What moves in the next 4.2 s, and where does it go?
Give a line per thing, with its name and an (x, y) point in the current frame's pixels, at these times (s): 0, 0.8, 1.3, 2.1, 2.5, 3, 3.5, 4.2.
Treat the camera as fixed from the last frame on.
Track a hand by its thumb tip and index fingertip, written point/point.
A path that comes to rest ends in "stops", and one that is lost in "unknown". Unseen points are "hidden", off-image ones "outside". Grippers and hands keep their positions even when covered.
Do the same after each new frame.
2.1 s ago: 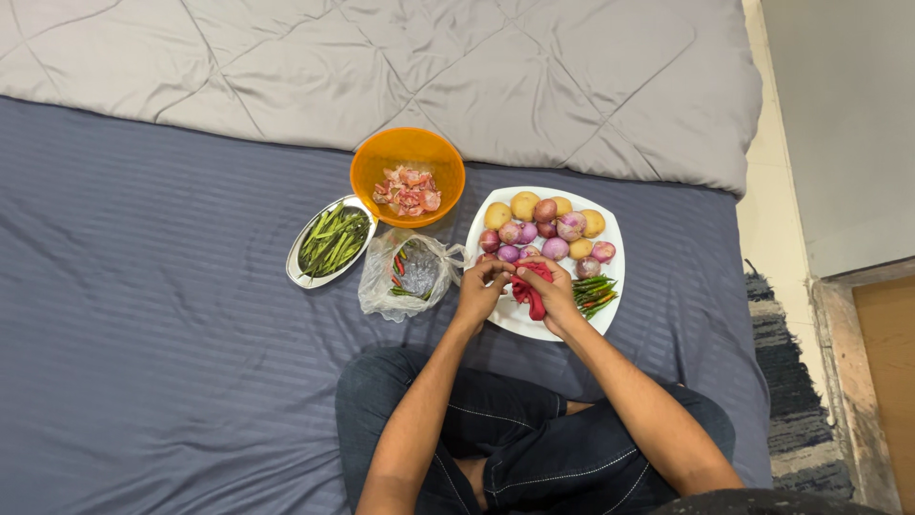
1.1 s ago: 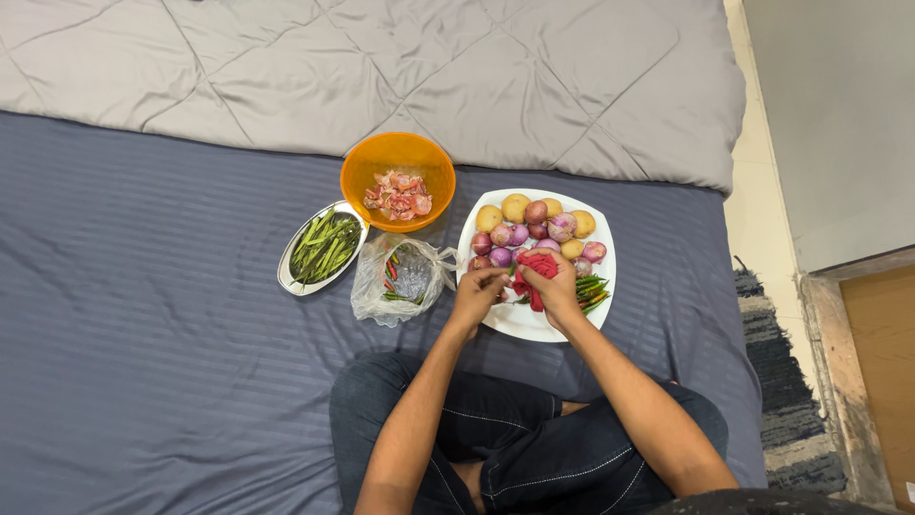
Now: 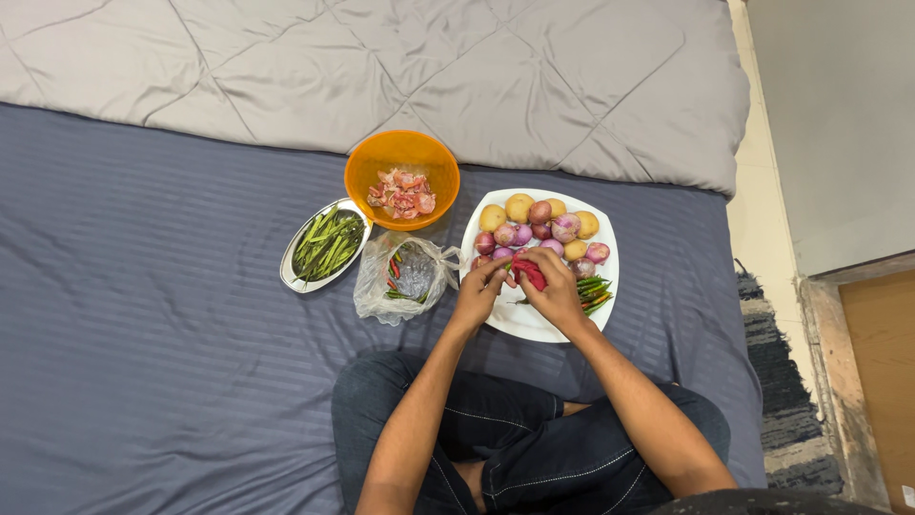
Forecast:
red cloth: (529, 270) (590, 239) (617, 233) (535, 262) (533, 262) (496, 286) (501, 282) (603, 226)
green chili: (508, 266) (517, 273) (538, 289) hidden hidden hidden hidden hidden
short red chili: (395, 266) (395, 266) (395, 266) (402, 260) (405, 257) (442, 269) (482, 282) (537, 299)
left hand: (505, 273)/(511, 259) (513, 275)/(513, 270) (531, 298)/(534, 283) (395, 261)/(393, 259) (400, 265)/(393, 262) (476, 278)/(481, 264) (479, 280)/(491, 274) (528, 295)/(529, 288)
right hand: (519, 276)/(519, 257) (580, 240)/(584, 224) (627, 216)/(628, 205) (534, 244)/(529, 232) (529, 248)/(526, 236) (493, 297)/(486, 279) (495, 291)/(492, 273) (600, 222)/(607, 208)

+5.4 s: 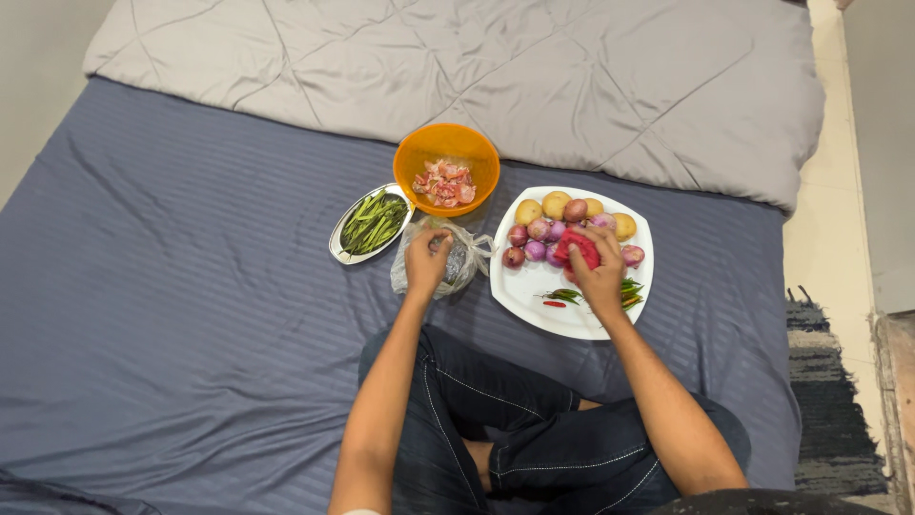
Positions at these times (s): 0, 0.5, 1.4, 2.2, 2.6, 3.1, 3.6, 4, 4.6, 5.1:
red cloth: (578, 250) (533, 282) (611, 236) (581, 253) (577, 253) (529, 273) (535, 271) (541, 270) (541, 266) (665, 231)
green chili: (440, 237) (511, 287) (559, 291) (554, 302) (554, 302) hidden hidden hidden hidden hidden
long red chili: (431, 258) (431, 258) (431, 258) (431, 258) (428, 251) (504, 259) (509, 255) (513, 252) (520, 252) (565, 283)
left hand: (450, 244)/(449, 237) (517, 270)/(522, 265) (553, 295)/(551, 288) (446, 265)/(447, 262) (437, 263)/(436, 263) (519, 256)/(528, 256) (522, 263)/(533, 260) (526, 269)/(534, 261) (520, 264)/(534, 258) (551, 293)/(553, 290)
right hand: (572, 247)/(575, 231) (524, 284)/(524, 267) (605, 230)/(610, 216) (574, 245)/(576, 231) (566, 249)/(572, 232) (523, 275)/(523, 257) (529, 272)/(528, 254) (533, 268)/(534, 252) (535, 268)/(535, 250) (660, 227)/(669, 213)

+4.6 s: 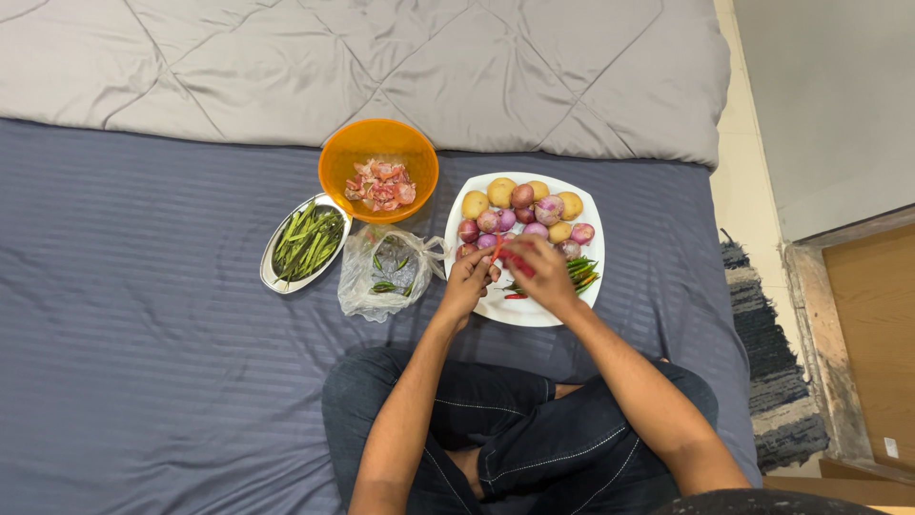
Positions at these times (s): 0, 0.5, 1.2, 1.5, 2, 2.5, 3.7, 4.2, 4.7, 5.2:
red cloth: (513, 259) (630, 206) (617, 215) (560, 243) (551, 246) (510, 268) (572, 217) (570, 232) (562, 239) (542, 245)
long red chili: (495, 253) (540, 277) (561, 299) stops
green chili: hidden hidden hidden hidden hidden (489, 267) (529, 282) (554, 283) (554, 283) hidden
left hand: (487, 258)/(500, 248) (523, 282)/(524, 278) (461, 259)/(457, 255) (412, 263)/(416, 255) (421, 262)/(419, 262) (489, 264)/(495, 256) (513, 293)/(517, 284) (404, 268)/(410, 266) (408, 266)/(410, 267) (442, 257)/(441, 251)
right hand: (507, 262)/(505, 244) (624, 202)/(632, 187) (614, 201)/(618, 190) (557, 233)/(554, 221) (545, 237)/(544, 224) (501, 274)/(498, 256) (564, 213)/(568, 197) (565, 219)/(566, 207) (554, 231)/(553, 218) (535, 241)/(536, 225)

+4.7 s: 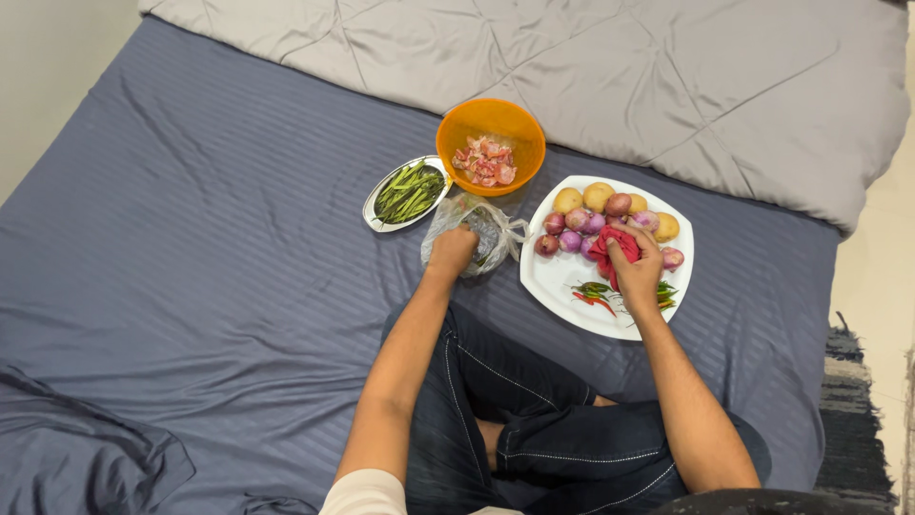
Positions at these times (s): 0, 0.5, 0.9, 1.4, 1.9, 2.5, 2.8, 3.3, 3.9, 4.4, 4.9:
red cloth: (613, 249) (592, 249) (552, 267) (568, 258) (563, 262) (573, 257) (572, 258) (633, 242) (664, 245) (644, 246) (627, 248)
green chili: hidden (515, 235) (536, 256) (548, 254) (546, 259) (552, 254) (551, 254) (561, 259) (589, 290) stops
left hand: (466, 243)/(468, 244) (498, 240)/(499, 235) (538, 256)/(547, 251) (542, 260)/(551, 256) (550, 267)/(557, 259) (546, 263)/(559, 253) (547, 262)/(559, 254) (551, 268)/(561, 261) (556, 285)/(560, 273) (462, 248)/(465, 251) (471, 231)/(468, 227)
right hand: (608, 239)/(611, 228) (587, 243)/(592, 229) (540, 268)/(544, 251) (558, 257)/(561, 240) (555, 261)/(558, 244) (562, 258)/(563, 241) (559, 261)/(560, 244) (618, 241)/(622, 226) (658, 227)/(668, 219) (634, 241)/(644, 222) (621, 242)/(628, 226)

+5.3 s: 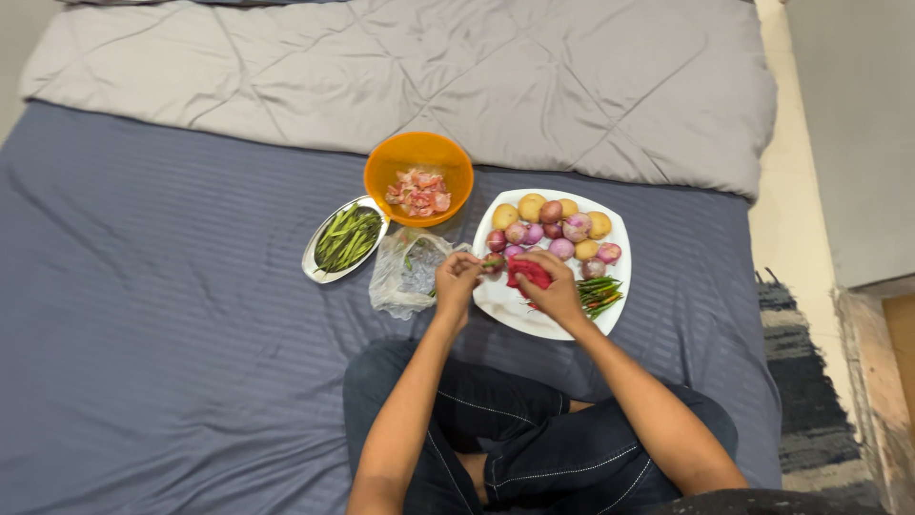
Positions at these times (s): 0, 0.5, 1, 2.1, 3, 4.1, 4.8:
red cloth: (528, 273) (521, 278) (522, 274) (523, 278) (586, 233) (584, 250) (571, 255)
green chili: (486, 265) (502, 274) (503, 272) (504, 264) (515, 275) (564, 300) (564, 300)
left hand: (480, 265)/(478, 260) (502, 273)/(506, 265) (502, 274)/(512, 265) (499, 275)/(509, 255) (507, 279)/(511, 273) (434, 256)/(439, 253) (437, 257)/(431, 258)
right hand: (518, 277)/(518, 257) (513, 280)/(513, 258) (511, 282)/(508, 262) (513, 286)/(511, 265) (574, 235)/(580, 219) (576, 243)/(580, 229) (563, 250)/(567, 235)

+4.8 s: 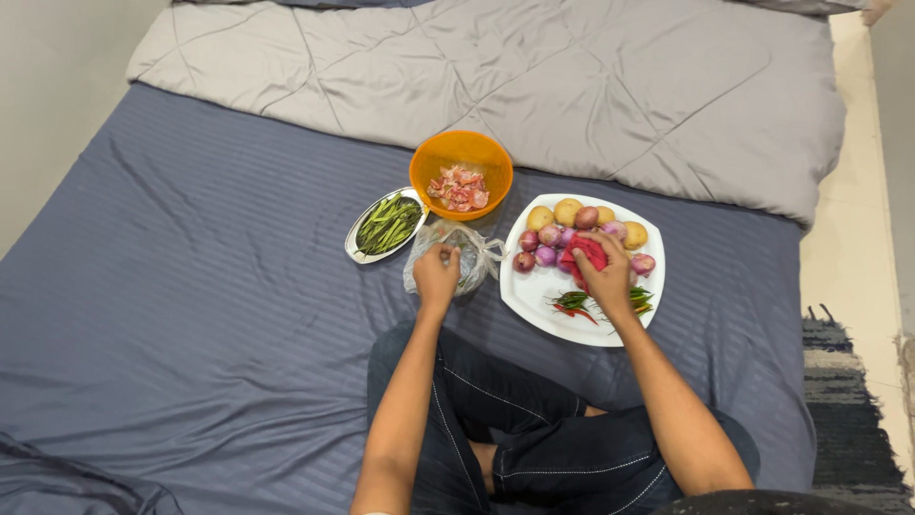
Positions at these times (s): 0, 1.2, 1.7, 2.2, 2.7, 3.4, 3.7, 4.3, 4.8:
red cloth: (583, 256) (546, 265) (533, 274) (535, 274) (544, 267) (541, 269) (540, 271) (643, 237) (621, 242)
green chili: (448, 255) (523, 264) (514, 266) (514, 265) (522, 264) (522, 260) (522, 261) (573, 293) (585, 296)
left hand: (455, 250)/(450, 250) (522, 275)/(529, 267) (522, 274)/(525, 262) (519, 274)/(526, 257) (518, 274)/(530, 266) (519, 265)/(533, 264) (519, 266)/(533, 265) (568, 310)/(567, 299) (440, 251)/(442, 246)
right hand: (575, 251)/(581, 236) (535, 265)/(539, 247) (524, 276)/(525, 256) (524, 279)/(523, 260) (534, 267)/(536, 248) (530, 273)/(529, 254) (532, 281)/(529, 260) (634, 229)/(646, 215) (615, 230)/(620, 219)

